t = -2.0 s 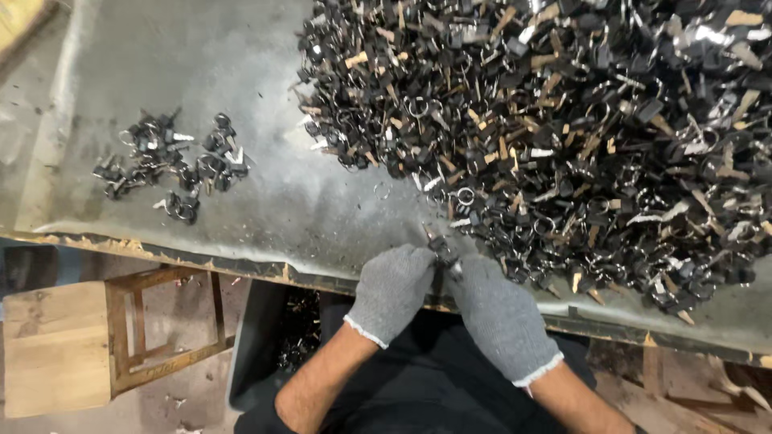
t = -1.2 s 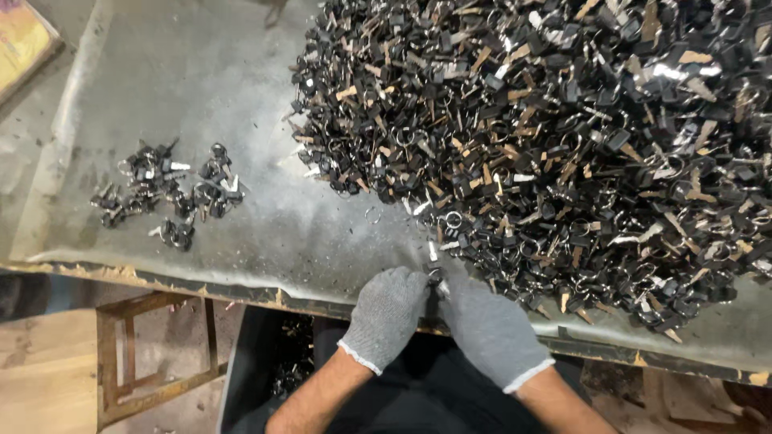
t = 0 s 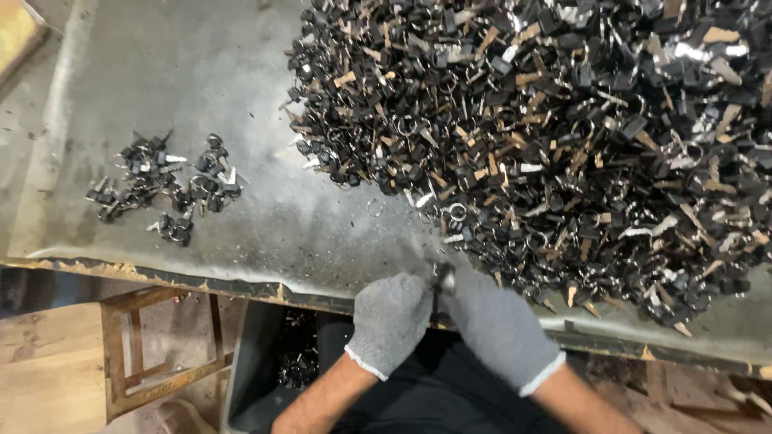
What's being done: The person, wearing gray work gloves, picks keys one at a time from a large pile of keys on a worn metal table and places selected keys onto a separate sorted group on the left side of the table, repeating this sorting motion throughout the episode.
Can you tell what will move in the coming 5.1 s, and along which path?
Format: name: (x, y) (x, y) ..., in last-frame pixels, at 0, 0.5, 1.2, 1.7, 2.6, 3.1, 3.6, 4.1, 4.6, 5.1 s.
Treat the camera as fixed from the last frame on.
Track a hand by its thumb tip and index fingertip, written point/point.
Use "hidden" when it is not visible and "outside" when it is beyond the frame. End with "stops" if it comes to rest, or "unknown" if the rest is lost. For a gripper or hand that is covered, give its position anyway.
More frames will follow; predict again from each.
small hand knife with worn handle: (448, 281) (478, 285) (493, 291) (495, 287) hidden hidden (455, 265) (451, 267) hidden hidden
black-headed key with ring: (439, 270) (225, 246) stops
black-headed key with ring: hidden hidden (462, 305) (467, 312) (444, 254) (448, 249) (449, 247) (450, 246) (449, 244) (441, 265)
left hand: (427, 295)/(421, 295) (446, 238)/(437, 221) (449, 313)/(443, 304) (456, 308)/(461, 296) (427, 272)/(426, 268) (426, 269)/(423, 247) (425, 273)/(424, 262) (429, 274)/(427, 266) (423, 277)/(437, 257) (423, 280)/(417, 276)
right hand: (444, 307)/(452, 272) (465, 293)/(484, 271) (475, 313)/(480, 286) (462, 318)/(475, 287) (457, 287)/(460, 272) (465, 278)/(472, 269) (452, 284)/(467, 270) (441, 283)/(456, 261) (456, 283)/(461, 271) (459, 300)/(466, 289)

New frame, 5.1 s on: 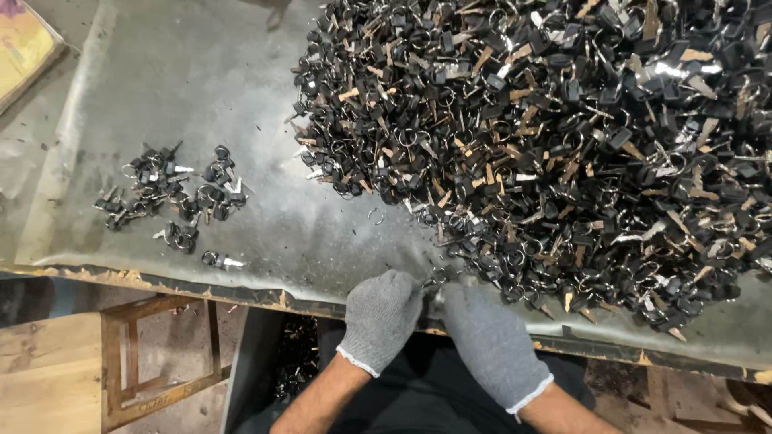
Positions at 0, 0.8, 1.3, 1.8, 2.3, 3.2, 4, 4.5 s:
small hand knife with worn handle: hidden hidden (449, 295) (446, 284) (440, 282) (435, 287) (439, 286) (451, 277)
black-headed key with ring: (434, 280) (408, 264) (432, 265) (434, 268) (434, 262) (432, 256) (432, 269) (225, 207)
left hand: (417, 295)/(411, 291) (441, 286)/(432, 260) (427, 286)/(415, 261) (420, 286)/(421, 274) (421, 286)/(420, 281) (414, 288)/(428, 266) (421, 295)/(415, 293) (408, 243)/(408, 217)
right hand: (452, 314)/(458, 304) (457, 322)/(462, 285) (448, 313)/(462, 289) (444, 306)/(448, 267) (455, 290)/(464, 274) (446, 294)/(453, 285) (432, 311)/(444, 299) (446, 294)/(461, 262)

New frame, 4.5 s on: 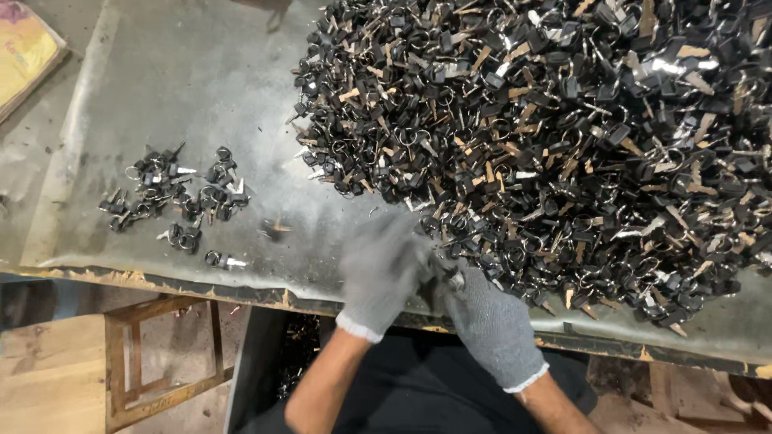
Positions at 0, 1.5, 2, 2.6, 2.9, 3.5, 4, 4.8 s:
small hand knife with worn handle: (454, 278) (452, 278) (443, 282) (444, 289) (442, 286) (439, 280) (448, 295) (458, 282)
left hand: (411, 244)/(410, 218) (421, 290)/(423, 277) (421, 288)/(423, 268) (419, 290)/(416, 283) (420, 296)/(413, 296) (430, 303)/(417, 302) (441, 283)/(450, 273) (441, 274)/(441, 263)
right hand: (448, 295)/(464, 263) (443, 297)/(446, 280) (444, 300)/(462, 272) (449, 302)/(465, 259) (446, 300)/(453, 295) (447, 298)/(456, 273) (451, 313)/(464, 294) (461, 300)/(472, 269)

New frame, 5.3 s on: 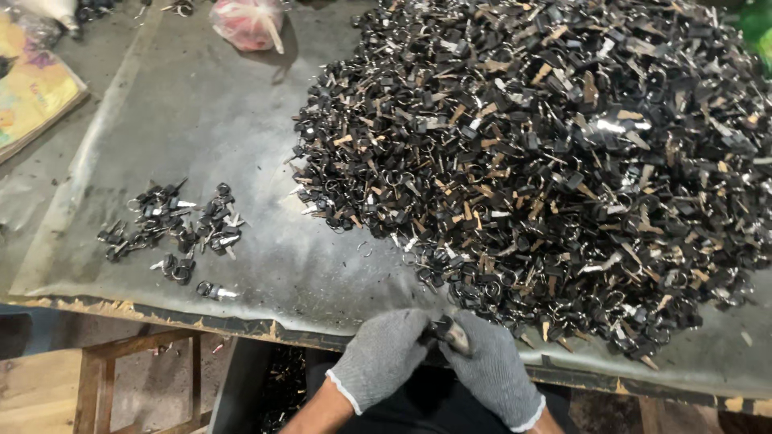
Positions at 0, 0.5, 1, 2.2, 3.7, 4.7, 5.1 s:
small hand knife with worn handle: (452, 334) (438, 318) (427, 312) (431, 312) (421, 321) hidden hidden
black-headed key with ring: (429, 333) (426, 305) stops
left hand: (423, 344)/(420, 325) (410, 321)/(401, 291) (408, 315)/(404, 301) (412, 321)/(410, 313) (406, 326)/(402, 326) (408, 322)/(411, 310) (405, 322)/(409, 314)
right hand: (443, 345)/(448, 329) (434, 338)/(451, 316) (431, 325)/(442, 315) (425, 330)/(441, 312) (430, 332)/(433, 318) (435, 334)/(440, 320) (434, 339)/(435, 320)

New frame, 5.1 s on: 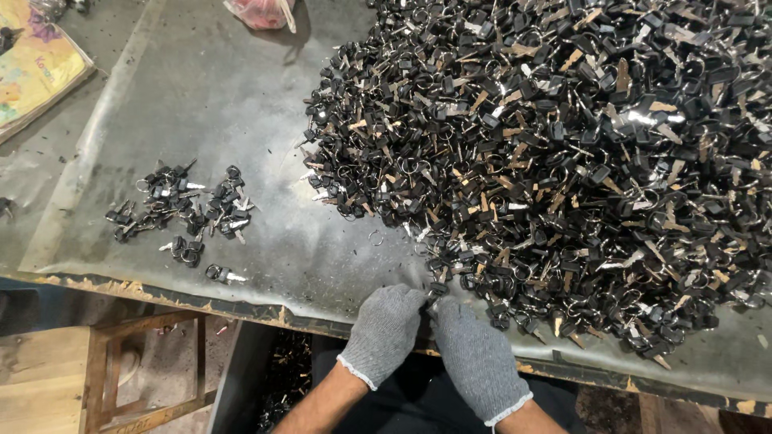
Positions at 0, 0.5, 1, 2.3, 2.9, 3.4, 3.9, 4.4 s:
black-headed key with ring: (435, 291) (436, 291) (430, 282) (439, 304) (235, 228) stops
left hand: (414, 313)/(419, 305) (414, 312)/(420, 300) (415, 309)/(425, 288) (421, 317)/(415, 314) (437, 292)/(436, 277) (429, 302)/(426, 290) (422, 303)/(422, 295) (421, 299)/(419, 290)
right hand: (442, 330)/(444, 311) (450, 318)/(458, 291) (431, 325)/(437, 301) (455, 324)/(463, 298) (445, 325)/(453, 305) (449, 325)/(461, 289) (454, 315)/(457, 304) (446, 313)/(456, 305)

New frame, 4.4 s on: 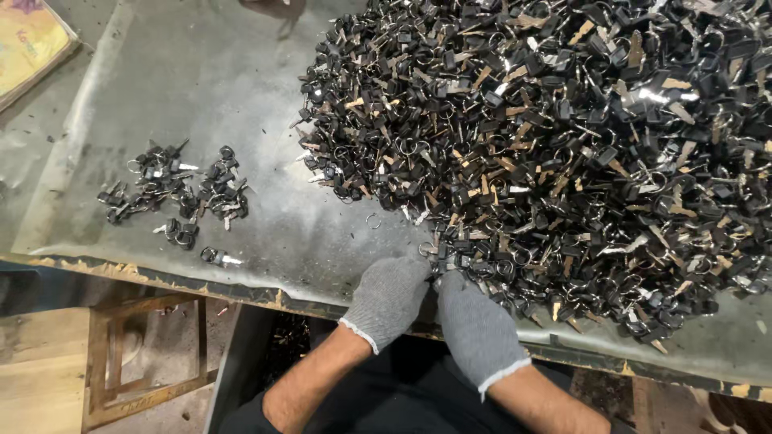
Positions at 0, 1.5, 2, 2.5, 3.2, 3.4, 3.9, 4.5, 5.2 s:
left hand: (420, 284)/(418, 274) (418, 285)/(419, 281) (420, 290)/(419, 281) (424, 290)/(424, 281) (415, 291)/(430, 272) (415, 294)/(431, 273) (415, 292)/(409, 288) (420, 296)/(415, 296) (413, 292)/(419, 286)
right hand: (445, 298)/(455, 289) (439, 305)/(454, 253) (447, 300)/(456, 253) (440, 300)/(451, 263) (443, 299)/(452, 285) (434, 311)/(441, 287) (461, 312)/(459, 260) (453, 302)/(464, 278) (439, 300)/(454, 281)

